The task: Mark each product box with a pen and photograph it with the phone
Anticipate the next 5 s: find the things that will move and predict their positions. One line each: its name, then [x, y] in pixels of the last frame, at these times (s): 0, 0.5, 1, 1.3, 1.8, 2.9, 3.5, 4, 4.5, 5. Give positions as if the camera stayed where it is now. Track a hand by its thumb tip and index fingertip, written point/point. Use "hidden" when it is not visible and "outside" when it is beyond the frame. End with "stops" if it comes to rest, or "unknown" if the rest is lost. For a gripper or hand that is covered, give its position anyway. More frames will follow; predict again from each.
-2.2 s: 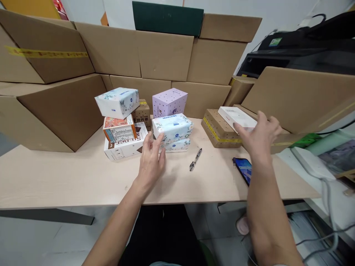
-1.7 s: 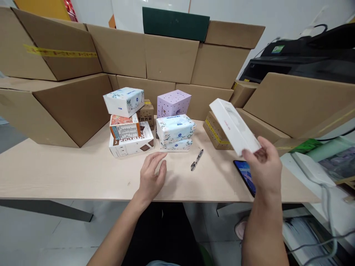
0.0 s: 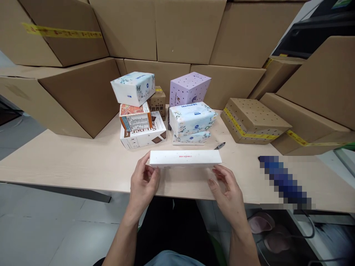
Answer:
white power bank box: [185, 158] [184, 167] [181, 165] [181, 166] [184, 166] [185, 167] [192, 169] [191, 168] stops
black and clear pen: [219, 148] [219, 148] [219, 148] [219, 148] [219, 148] [235, 142] [239, 149] [236, 150] [227, 150] [233, 150]
left hand: [158, 169]/[151, 152] [149, 170]/[154, 159] [151, 169]/[150, 159] [152, 171]/[147, 153] [154, 173]/[147, 153] [158, 175]/[152, 158] [159, 183]/[171, 180] [160, 182]/[174, 178] [161, 182]/[174, 178] [165, 187]/[175, 179]
right hand: [210, 179]/[213, 166] [219, 181]/[214, 164] [218, 181]/[213, 164] [217, 181]/[213, 163] [216, 183]/[214, 165] [229, 144]/[231, 143] [223, 147]/[221, 145] [218, 147]/[217, 151] [211, 149]/[210, 154] [216, 148]/[214, 151]

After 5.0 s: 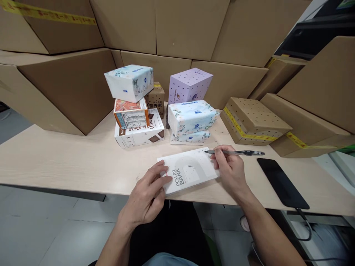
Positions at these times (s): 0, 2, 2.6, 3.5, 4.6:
white power bank box: [189, 169] [190, 156] stops
black and clear pen: [235, 152] [219, 160] stops
black smartphone: [282, 183] [203, 200] [196, 200] stops
right hand: [216, 149]/[214, 152] [203, 230]/[227, 205] [191, 232]/[217, 212] [194, 231]/[222, 213] [192, 231]/[217, 211]

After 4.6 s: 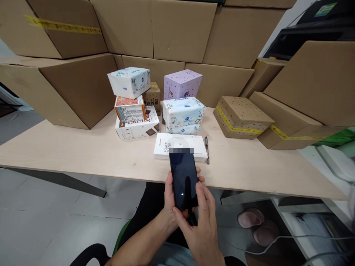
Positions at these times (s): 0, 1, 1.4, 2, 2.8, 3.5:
black smartphone: [184, 179] [186, 180] [188, 179] [189, 178] [234, 172] [266, 167]
left hand: [172, 171]/[197, 170] [172, 172]/[199, 172] [195, 185]/[197, 171] [196, 183]/[194, 170] [216, 207]/[212, 174] [171, 154]/[171, 148]
right hand: [179, 204]/[198, 184] [182, 204]/[203, 186] [186, 203]/[204, 187] [187, 202]/[204, 184] unknown

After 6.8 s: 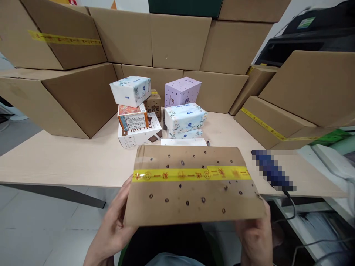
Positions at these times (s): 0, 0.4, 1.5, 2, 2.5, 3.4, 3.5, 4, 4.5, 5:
black and clear pen: [209, 143] [211, 144] [218, 146] [303, 182] [290, 193] [289, 195] [294, 198] [227, 148] [220, 152] [220, 152]
dotted cardboard box with yellow tape: [193, 185] [194, 171] [174, 157] [179, 170] [180, 173] [179, 172] [179, 173] [181, 172] [178, 173] [177, 173]
right hand: [248, 224]/[246, 192] [254, 192]/[246, 171] [216, 154]/[212, 156] [269, 166]/[268, 162] [234, 166]/[233, 166] [235, 167]/[235, 165] [245, 166]/[245, 163] [223, 160]/[217, 150] [243, 160]/[261, 152] [255, 162]/[271, 170]

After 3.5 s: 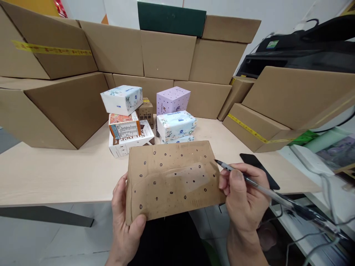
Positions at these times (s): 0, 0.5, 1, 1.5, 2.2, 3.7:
black and clear pen: [276, 197] [219, 152] [214, 158] stops
black smartphone: [260, 170] [260, 170] [261, 169] [257, 169] [257, 173] [257, 223]
left hand: [141, 210]/[122, 181] [140, 209]/[123, 180] [140, 209]/[121, 179] [141, 208]/[121, 178] [140, 204]/[121, 176] [141, 202]/[121, 175]
right hand: [234, 170]/[234, 167] [216, 164]/[209, 155] [233, 163]/[249, 155] [244, 165]/[259, 172] [232, 175]/[255, 162] [221, 221]/[254, 205]

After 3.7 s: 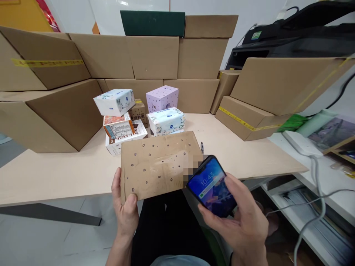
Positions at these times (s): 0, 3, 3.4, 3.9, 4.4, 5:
white power bank box: hidden [171, 150] [171, 150] [167, 149] [168, 153] [167, 157]
black smartphone: [214, 187] [229, 158] stops
dotted cardboard box with yellow tape: [161, 166] hidden [211, 120] stops
left hand: [134, 189]/[116, 169] [159, 165]/[156, 152] [152, 157]/[146, 152] [152, 161]/[151, 157] [150, 164]/[147, 162] [137, 163]/[139, 154]

